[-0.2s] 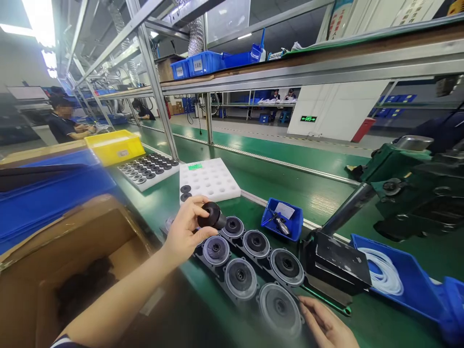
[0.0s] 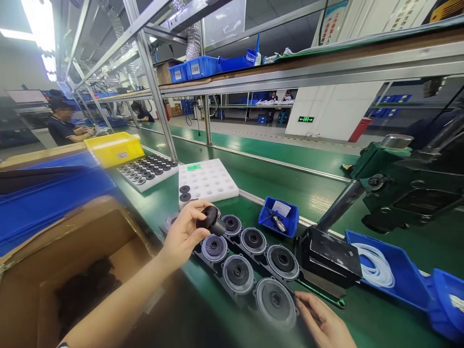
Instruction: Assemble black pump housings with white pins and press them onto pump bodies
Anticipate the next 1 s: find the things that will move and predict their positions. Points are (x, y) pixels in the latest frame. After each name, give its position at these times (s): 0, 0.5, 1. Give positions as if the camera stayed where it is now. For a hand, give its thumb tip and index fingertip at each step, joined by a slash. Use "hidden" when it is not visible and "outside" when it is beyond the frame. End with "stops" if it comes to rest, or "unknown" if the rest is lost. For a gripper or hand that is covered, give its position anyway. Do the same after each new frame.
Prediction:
black cylindrical pump housing: (211, 220) (220, 231) (275, 299)
left hand: (207, 227)/(206, 222) (213, 234)/(211, 227) (274, 288)/(264, 282)
right hand: (296, 302)/(292, 296) (297, 304)/(293, 298) (310, 320)/(300, 285)

